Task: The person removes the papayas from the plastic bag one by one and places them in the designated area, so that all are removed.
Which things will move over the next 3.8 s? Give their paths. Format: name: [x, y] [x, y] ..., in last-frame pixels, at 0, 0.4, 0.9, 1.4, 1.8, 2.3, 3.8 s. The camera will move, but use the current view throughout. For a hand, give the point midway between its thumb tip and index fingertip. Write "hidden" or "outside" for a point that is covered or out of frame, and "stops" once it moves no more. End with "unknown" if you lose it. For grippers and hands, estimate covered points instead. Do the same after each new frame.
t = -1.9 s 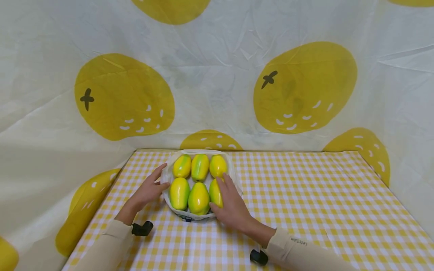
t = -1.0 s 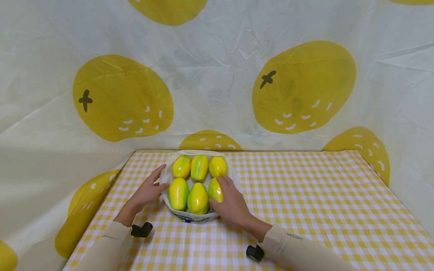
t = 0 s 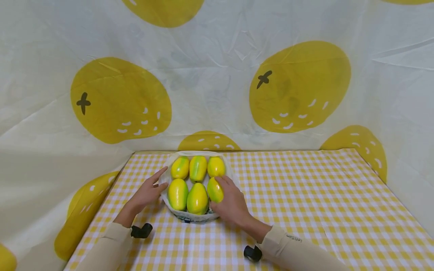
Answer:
yellow-green papaya: [216, 191] [220, 187] [226, 181] [233, 176] [238, 174] [244, 173] [260, 165]
right hand: [218, 191] [221, 186] [227, 180] [234, 175] [240, 172] [247, 171] [264, 163]

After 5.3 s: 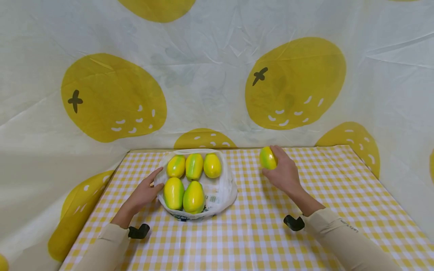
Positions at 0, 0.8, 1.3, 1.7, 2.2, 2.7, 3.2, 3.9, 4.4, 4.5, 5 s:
yellow-green papaya: [269, 160] [278, 158] [282, 157] [285, 157] [289, 158] [294, 157] [299, 158] [304, 157] [307, 156] stops
right hand: [273, 157] [283, 155] [286, 155] [289, 156] [294, 156] [299, 155] [303, 155] [309, 154] [312, 154] stops

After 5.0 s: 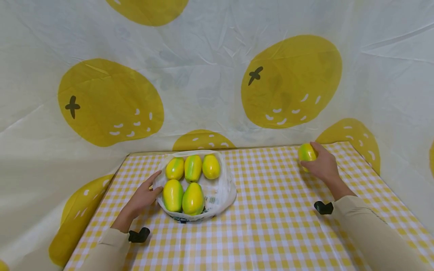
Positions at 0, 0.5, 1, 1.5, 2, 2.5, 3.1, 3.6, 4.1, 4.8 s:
right hand: [313, 152] [314, 153] [315, 154] [315, 155] [318, 155] [319, 155] [319, 155] [317, 150] [308, 146] [299, 147]

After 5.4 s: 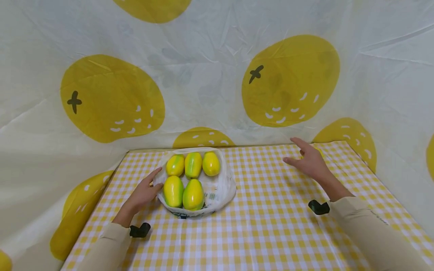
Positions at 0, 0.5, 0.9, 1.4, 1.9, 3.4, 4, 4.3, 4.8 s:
right hand: [292, 149] [285, 151] [279, 154] [272, 156] [265, 160] [243, 169] [231, 175] [226, 177] [219, 180]

